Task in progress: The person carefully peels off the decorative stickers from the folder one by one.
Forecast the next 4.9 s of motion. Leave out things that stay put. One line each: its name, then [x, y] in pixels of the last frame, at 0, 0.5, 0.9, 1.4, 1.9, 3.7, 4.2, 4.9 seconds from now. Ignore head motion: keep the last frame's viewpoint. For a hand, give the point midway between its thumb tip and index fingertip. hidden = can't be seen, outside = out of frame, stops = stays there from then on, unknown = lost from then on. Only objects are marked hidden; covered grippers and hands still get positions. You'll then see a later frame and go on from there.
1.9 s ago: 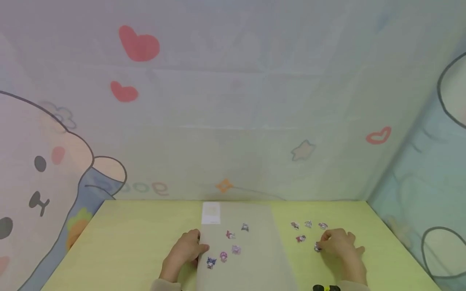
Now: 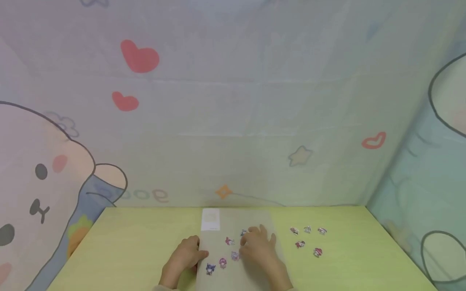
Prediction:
pale lilac sticker: [235, 255] [234, 256] [234, 255] [236, 251] [243, 245] hidden [347, 251] [348, 252]

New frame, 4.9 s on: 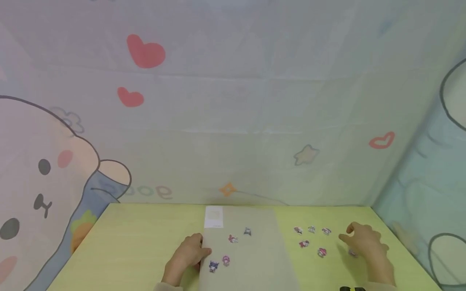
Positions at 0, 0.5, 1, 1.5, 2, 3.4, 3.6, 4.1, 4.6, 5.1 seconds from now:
round pink character sticker: [226, 260] [226, 260] [226, 260] [226, 260] [226, 260] [231, 255] [238, 251] [262, 244] [284, 245] [295, 250]
right hand: [340, 226] [313, 217] [283, 221] [258, 224] [237, 240] [239, 242] [244, 238] [266, 232] [288, 234] [298, 240]

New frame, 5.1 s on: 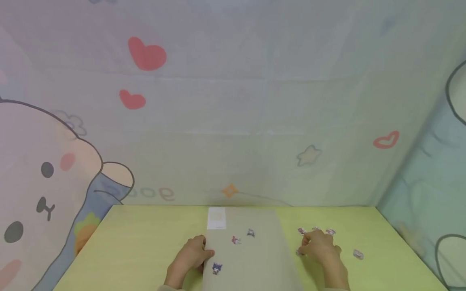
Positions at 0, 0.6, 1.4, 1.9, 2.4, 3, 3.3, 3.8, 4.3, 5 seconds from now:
small purple Kuromi sticker: [250, 233] [250, 233] [250, 233] [250, 233] [250, 233] [250, 233] [250, 234] [250, 233] [250, 233] [266, 230]
right hand: [302, 242] [306, 244] [295, 227] [275, 227] [268, 227] [254, 223] [256, 226] [259, 223] [257, 223] [273, 220]

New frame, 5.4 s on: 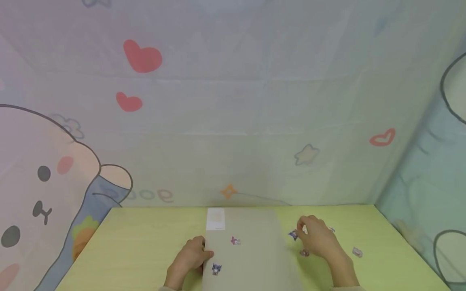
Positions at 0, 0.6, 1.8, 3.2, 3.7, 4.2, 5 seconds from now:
small purple Kuromi sticker: [293, 234] [318, 252] [321, 261] stops
right hand: [297, 225] [323, 243] [324, 247] [265, 226] [249, 233] stops

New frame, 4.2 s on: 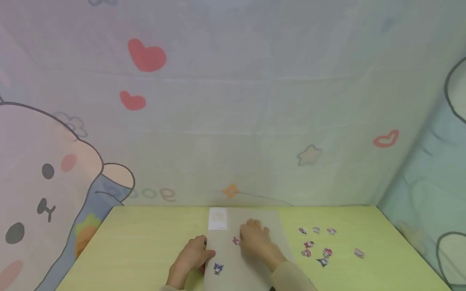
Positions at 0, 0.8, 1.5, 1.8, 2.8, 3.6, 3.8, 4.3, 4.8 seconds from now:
red and white character sticker: [237, 241] [237, 239] [240, 235] [249, 231] [295, 231] [339, 254] [341, 260] [345, 264] [346, 264]
right hand: [248, 234] [248, 232] [251, 228] [258, 225] [298, 225] [340, 245] [343, 250] [343, 255] [342, 246]

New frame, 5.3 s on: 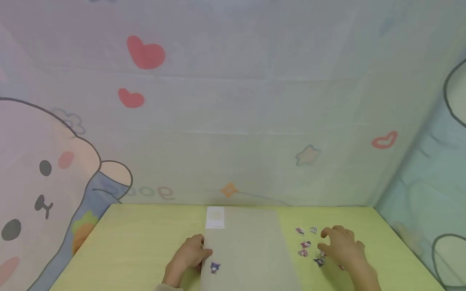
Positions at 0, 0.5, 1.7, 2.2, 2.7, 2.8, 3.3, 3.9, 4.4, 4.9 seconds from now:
dark purple Kuromi sticker: [215, 268] [215, 268] [214, 267] [214, 265] [226, 257] [229, 256] [264, 255] [298, 257] [313, 263] [321, 273]
right hand: [316, 234] [259, 234] [226, 254] [227, 254] [236, 246] [239, 245] [272, 245] [302, 246] [316, 251] [324, 258]

